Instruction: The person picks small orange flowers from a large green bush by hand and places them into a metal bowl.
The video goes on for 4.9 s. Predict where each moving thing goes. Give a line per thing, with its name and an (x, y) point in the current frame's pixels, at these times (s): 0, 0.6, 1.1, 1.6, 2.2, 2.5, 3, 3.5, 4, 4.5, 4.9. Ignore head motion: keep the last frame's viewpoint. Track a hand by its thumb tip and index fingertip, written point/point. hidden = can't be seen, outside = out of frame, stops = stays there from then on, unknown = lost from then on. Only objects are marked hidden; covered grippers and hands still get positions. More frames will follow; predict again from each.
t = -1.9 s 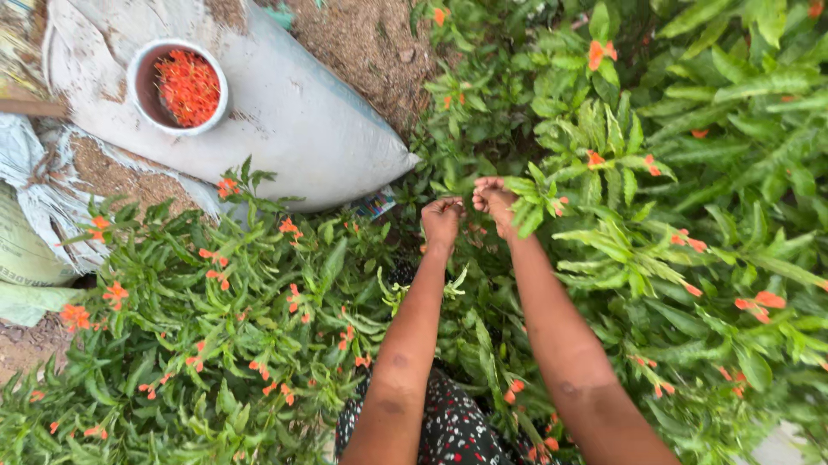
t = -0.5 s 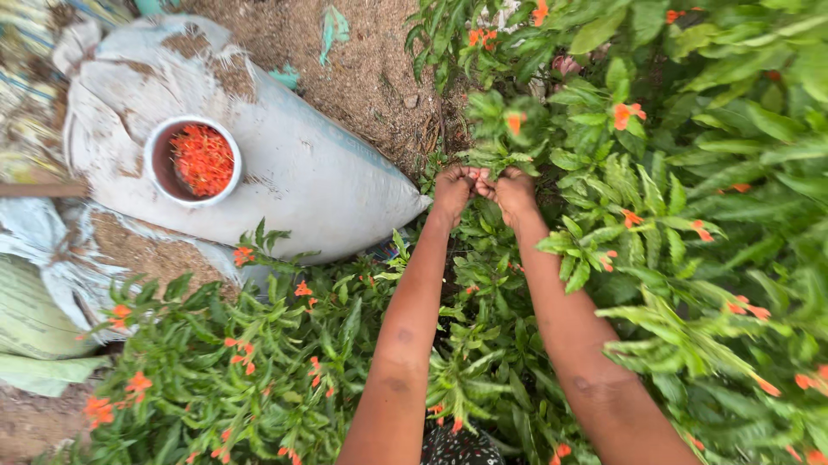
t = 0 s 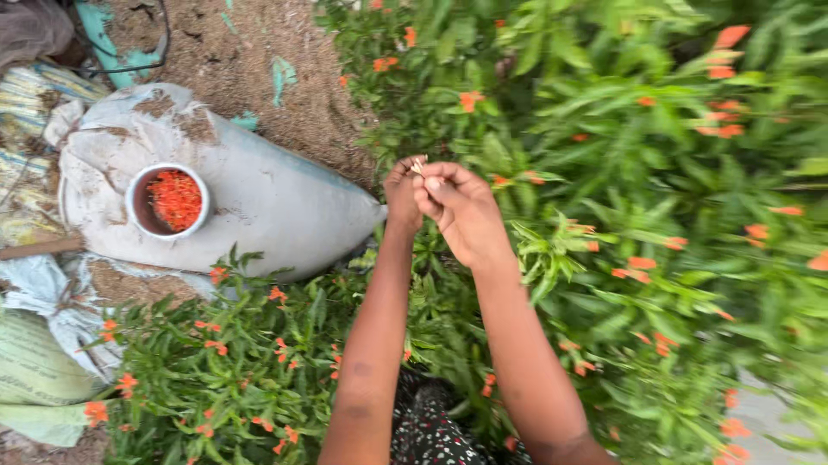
bunch of orange flowers with pale stems: (420, 172) hidden hidden hidden hidden hidden outside outside outside outside outside
small bunch of orange flowers: hidden hidden hidden hidden hidden hidden hidden outside (818, 151) (767, 207) (762, 199)
left hand: (418, 170)/(421, 161) (645, 154)/(651, 141) (665, 117)/(659, 121) (653, 104)/(642, 108) (718, 91)/(722, 85) (645, 123)/(637, 123) (660, 93)/(667, 83) outside outside (795, 209)/(797, 189) (789, 208)/(795, 189)
right hand: (435, 182)/(429, 174) (782, 94)/(778, 85) (683, 69)/(690, 57) (687, 106)/(687, 97) (693, 117)/(691, 111) (749, 93)/(731, 75) outside outside outside outside (827, 186)/outside

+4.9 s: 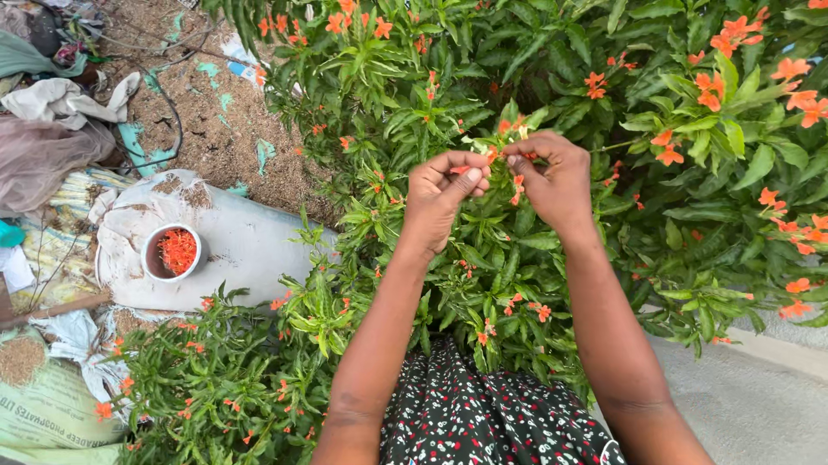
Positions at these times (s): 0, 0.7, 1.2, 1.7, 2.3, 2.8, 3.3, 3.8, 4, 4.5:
bunch of orange flowers with pale stems: (528, 150) (669, 185) (688, 138) (688, 125) (710, 157) outside outside outside outside outside
small bunch of orange flowers: (463, 169) (500, 178) (604, 111) (616, 113) (630, 146) (721, 119) (780, 38) (760, 68) (753, 79) (798, 121)
left hand: (477, 172)/(482, 161) (513, 181)/(521, 173) (630, 111)/(631, 109) (627, 116)/(640, 107) (636, 148)/(650, 145) (747, 119)/(746, 124) (806, 54)/(784, 40) (750, 66)/(748, 68) (770, 81)/(760, 86) outside/(826, 123)
right hand: (513, 158)/(508, 149) (659, 185)/(660, 176) (662, 112)/(678, 111) (667, 109)/(671, 103) (691, 146)/(692, 139) outside outside outside outside outside

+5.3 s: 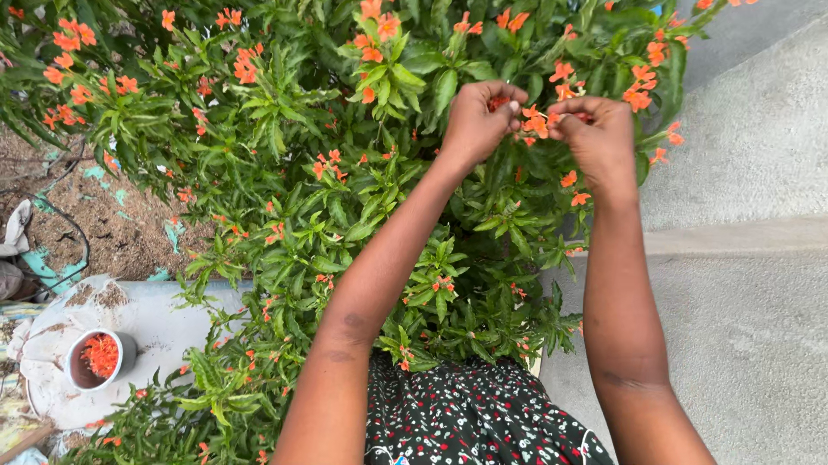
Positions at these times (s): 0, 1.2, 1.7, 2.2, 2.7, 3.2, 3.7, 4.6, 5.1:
bunch of orange flowers with pale stems: (572, 118) (564, 167) (593, 143) (612, 102) (598, 118) (687, 155) (608, 206) (626, 229) (556, 201)
small bunch of orange flowers: (499, 103) (483, 132) (512, 96) (557, 80) (557, 87) (556, 96) (560, 140) (564, 205) hidden
left hand: (515, 103)/(522, 98) (501, 128)/(501, 131) (527, 92)/(536, 89) (561, 80)/(563, 82) (575, 90)/(566, 102) (581, 93)/(576, 102) (572, 195)/(566, 204) (578, 206)/(584, 205) (502, 207)/(502, 203)
right hand: (556, 117)/(551, 109) (548, 168)/(548, 160) (588, 143)/(590, 137) (591, 79)/(602, 82) (579, 109)/(585, 98) (676, 159)/(689, 155) (587, 198)/(594, 198) (613, 216)/(619, 212) (541, 198)/(538, 193)

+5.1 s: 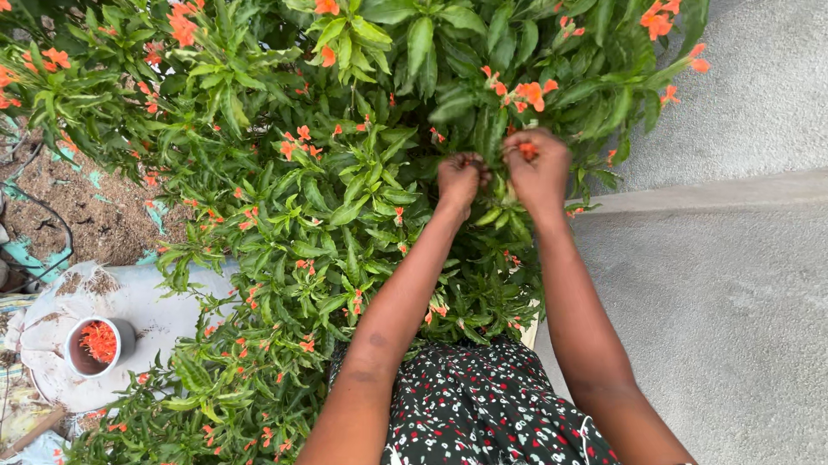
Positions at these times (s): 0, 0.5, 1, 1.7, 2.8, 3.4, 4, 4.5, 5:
bunch of orange flowers with pale stems: (527, 150) (505, 201) (504, 205) (545, 202) (556, 168) hidden hidden hidden (563, 161)
small bunch of orange flowers: hidden hidden hidden hidden (471, 245) hidden hidden hidden (461, 161)
left hand: (477, 164)/(477, 159) (503, 142)/(491, 129) (493, 131)/(495, 115) (474, 133)/(474, 128) (471, 255)/(474, 255) (464, 187)/(469, 191) (479, 183)/(478, 182) (474, 191)/(471, 189) (473, 165)/(476, 160)
right hand: (511, 149)/(508, 143) (491, 204)/(488, 200) (490, 207)/(488, 204) (531, 200)/(528, 190) (540, 172)/(534, 168) (499, 182)/(506, 177) (498, 190)/(499, 185) (494, 192)/(495, 186) (558, 164)/(558, 158)

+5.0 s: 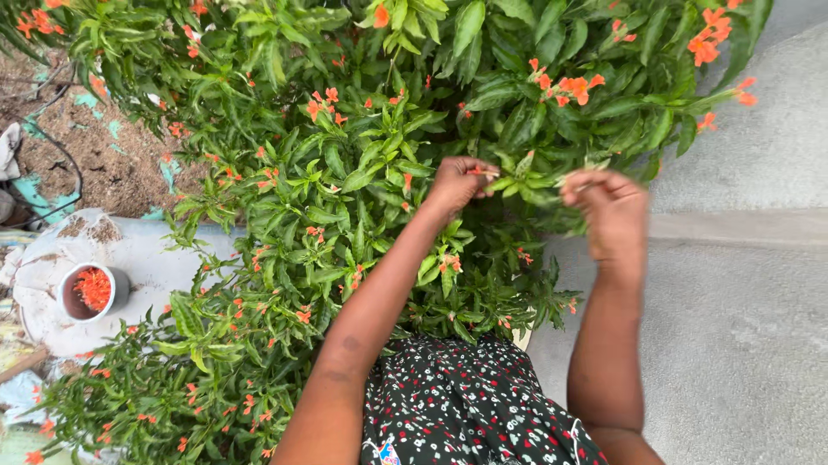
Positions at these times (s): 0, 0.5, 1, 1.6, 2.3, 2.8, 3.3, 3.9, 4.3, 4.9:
bunch of orange flowers with pale stems: (582, 185) outside outside (547, 18) outside outside (676, 10) (739, 10) outside outside
small bunch of orange flowers: (480, 172) (496, 70) outside outside outside outside outside outside outside outside
left hand: (491, 177)/(494, 173) (518, 73)/(524, 61) outside outside outside outside outside outside outside outside
right hand: (577, 187)/(577, 182) outside (546, 2)/outside (535, 28)/(525, 20) outside outside (641, 8)/outside (712, 5)/outside outside outside

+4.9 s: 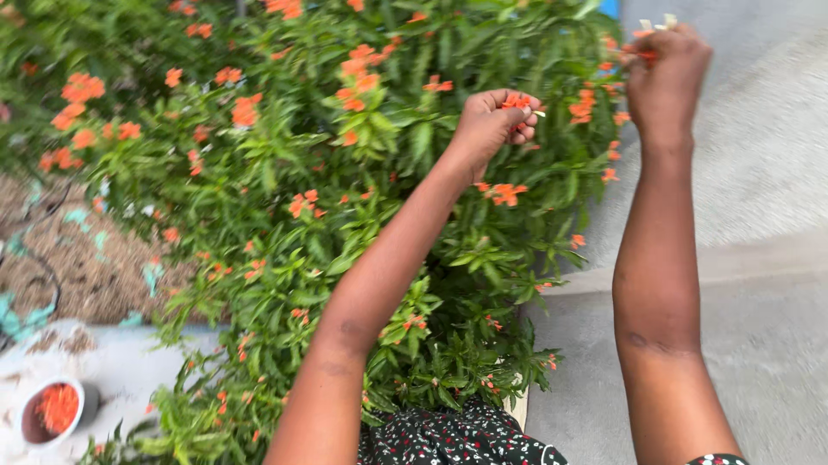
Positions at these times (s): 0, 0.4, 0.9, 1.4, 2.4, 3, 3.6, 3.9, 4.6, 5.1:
bunch of orange flowers with pale stems: (647, 49) (605, 36) (104, 264) (123, 359) hidden hidden hidden hidden hidden hidden
small bunch of orange flowers: (517, 103) (358, 157) (64, 326) (69, 410) hidden hidden hidden hidden hidden hidden
sprig of orange blossoms: hidden hidden hidden hidden hidden hidden (167, 108) (209, 114) (206, 199) (217, 211)
left hand: (526, 109)/(535, 105) (365, 162)/(372, 150) (61, 321)/(60, 313) (79, 399)/(80, 398) (26, 414)/(48, 404) (129, 250)/(138, 247) (152, 124)/(136, 111) (221, 133)/(202, 106) (225, 207)/(223, 195) (232, 220)/(236, 200)
right hand: (640, 63)/(635, 55) (574, 34)/(579, 31) (102, 278)/(91, 279) (123, 370)/(120, 372) (124, 358)/(113, 349) (203, 269)/(200, 266) (192, 229)/(183, 223) (158, 143)/(148, 138) (210, 197)/(208, 196) (210, 209)/(212, 208)

